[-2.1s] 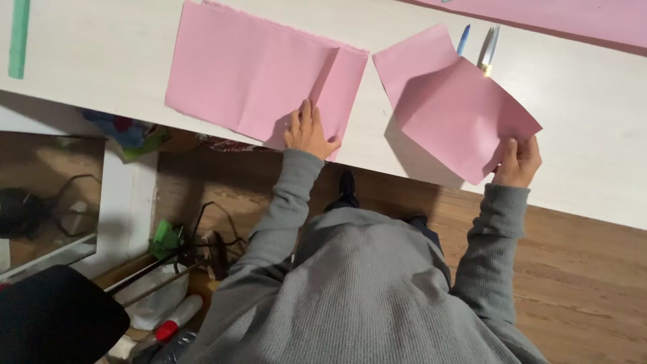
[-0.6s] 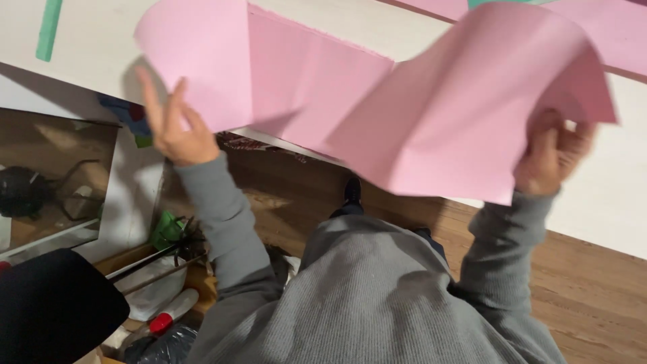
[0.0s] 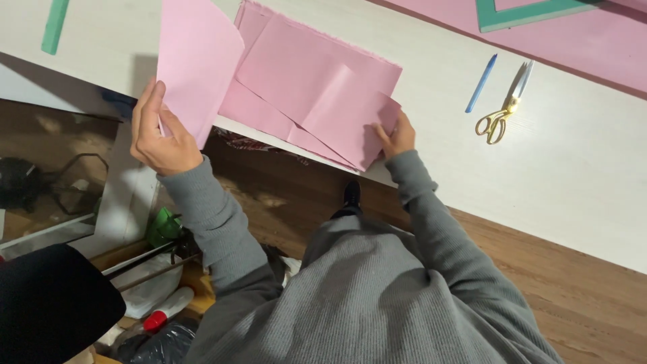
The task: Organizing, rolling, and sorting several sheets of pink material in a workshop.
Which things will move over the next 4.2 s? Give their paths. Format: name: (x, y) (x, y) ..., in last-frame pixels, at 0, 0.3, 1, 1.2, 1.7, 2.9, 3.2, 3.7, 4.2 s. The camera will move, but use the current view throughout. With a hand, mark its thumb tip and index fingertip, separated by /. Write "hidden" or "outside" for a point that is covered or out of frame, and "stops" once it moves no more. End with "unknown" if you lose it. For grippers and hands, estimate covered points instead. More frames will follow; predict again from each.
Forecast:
pink sheets: (318, 91) (311, 88) (359, 105) (458, 136) (562, 188) (574, 202) (571, 205) (592, 192) (329, 82)
pink sheet: (194, 69) (189, 69) (198, 70) (277, 85) (284, 91) (292, 91) (297, 90) (301, 96) (301, 96)
left hand: (158, 107)/(158, 84) (164, 107)/(160, 83) (219, 99)/(223, 85) (338, 118)/(345, 111) (352, 136)/(345, 126) (340, 164)/(352, 147) (331, 156)/(343, 140) (328, 168)/(350, 150) (293, 164)/(301, 128)
right hand: (374, 124)/(388, 110) (369, 125)/(386, 96) (423, 126)/(435, 117) (519, 189)/(527, 175) (592, 256)/(602, 245) (558, 272)/(567, 273) (554, 270)/(570, 274) (566, 267)/(563, 257) (392, 124)/(403, 105)

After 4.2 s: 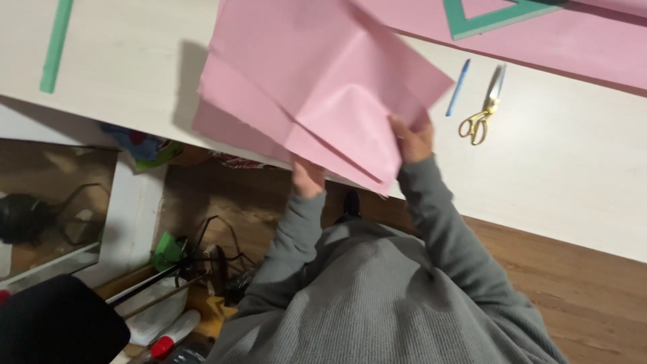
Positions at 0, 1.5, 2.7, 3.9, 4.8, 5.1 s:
pink sheets: (329, 81) (216, 92) stops
left hand: (299, 167)/(304, 132) (512, 132)/(511, 103) outside outside outside outside
right hand: (393, 119)/(403, 100) (586, 280)/(589, 272) outside outside outside outside

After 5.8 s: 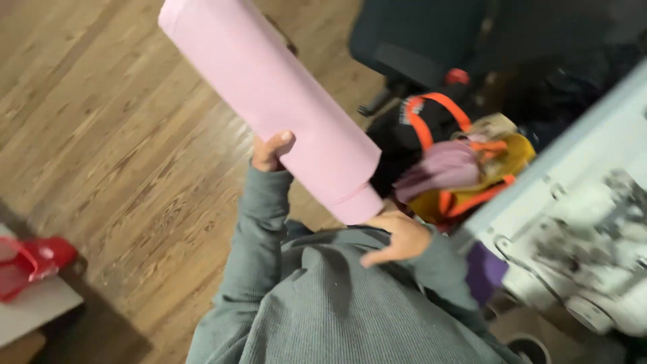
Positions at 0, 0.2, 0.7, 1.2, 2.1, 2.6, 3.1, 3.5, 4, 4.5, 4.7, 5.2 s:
short pink roll: (275, 106) (168, 182) (194, 363) outside outside outside outside outside outside outside outside outside
left hand: (284, 135)/(289, 107) (223, 198)/(202, 166) (230, 328)/(185, 359) outside outside outside outside outside outside outside outside outside
right hand: (362, 248)/(360, 210) (330, 193)/(313, 161) (236, 325)/(204, 302) outside outside outside outside outside outside outside outside outside

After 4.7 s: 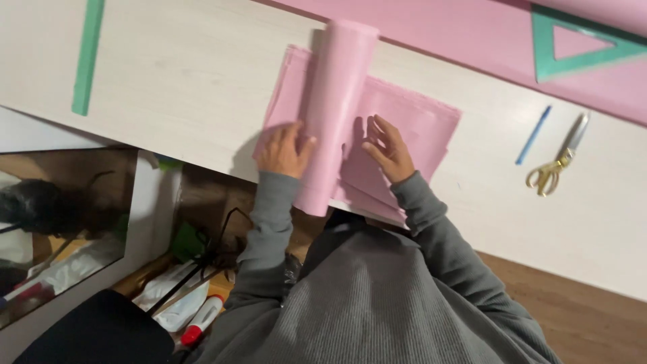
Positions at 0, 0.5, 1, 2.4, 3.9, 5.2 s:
short pink roll: (334, 116) (323, 100) (323, 100) (323, 100) (323, 100) hidden
long pink roll: (505, 25) (505, 25) (505, 25) (513, 5) outside hidden
green set square: (578, 44) (578, 44) (578, 44) (574, 89) (574, 113) hidden
left hand: (314, 141)/(296, 121) (409, 167)/(401, 136) (526, 156)/(540, 135) outside outside outside
right hand: (367, 148)/(377, 117) (475, 217)/(477, 200) (606, 296)/(609, 285) (491, 157)/(499, 120) (480, 178)/(496, 140) outside

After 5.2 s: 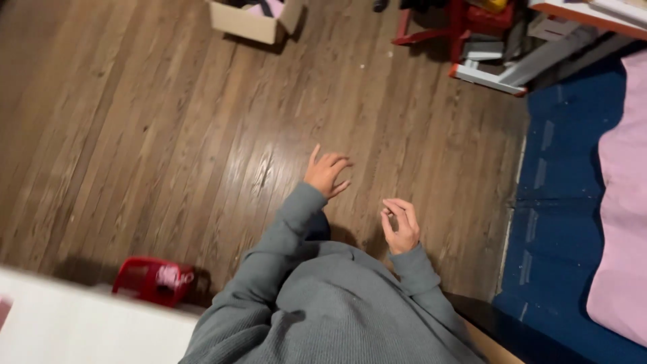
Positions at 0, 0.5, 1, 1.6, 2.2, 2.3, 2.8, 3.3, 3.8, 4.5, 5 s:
thick bundle of pink panels: hidden outside outside outside outside outside outside outside outside outside (227, 94)
left hand: (347, 182)/(351, 164) (378, 46)/(381, 31) outside (441, 8)/(421, 18) (428, 24)/(413, 32) (426, 13)/(413, 21) outside outside (340, 36)/(324, 30) (392, 38)/(393, 45) (295, 131)/(296, 140)
right hand: (385, 212)/(386, 201) (429, 37)/(437, 23) (435, 15)/(440, 9) outside outside outside outside outside/(382, 0) outside/(334, 23) (293, 76)/(295, 98) (194, 140)/(197, 144)

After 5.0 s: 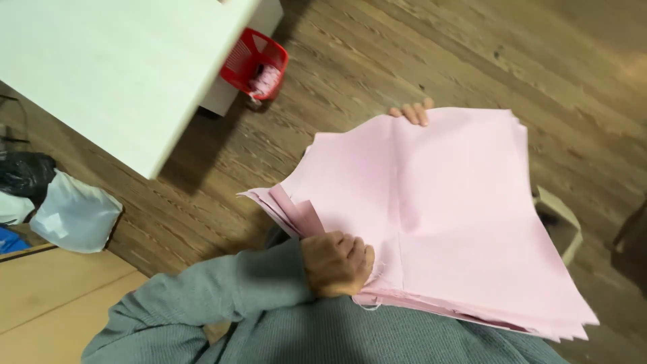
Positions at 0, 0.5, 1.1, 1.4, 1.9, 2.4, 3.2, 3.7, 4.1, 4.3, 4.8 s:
thick bundle of pink panels: (425, 217) outside outside outside outside outside outside outside outside outside outside
left hand: (363, 250)/(353, 244) outside outside outside outside outside outside outside outside outside outside
right hand: (439, 111)/(430, 114) outside outside outside outside outside outside outside outside outside outside

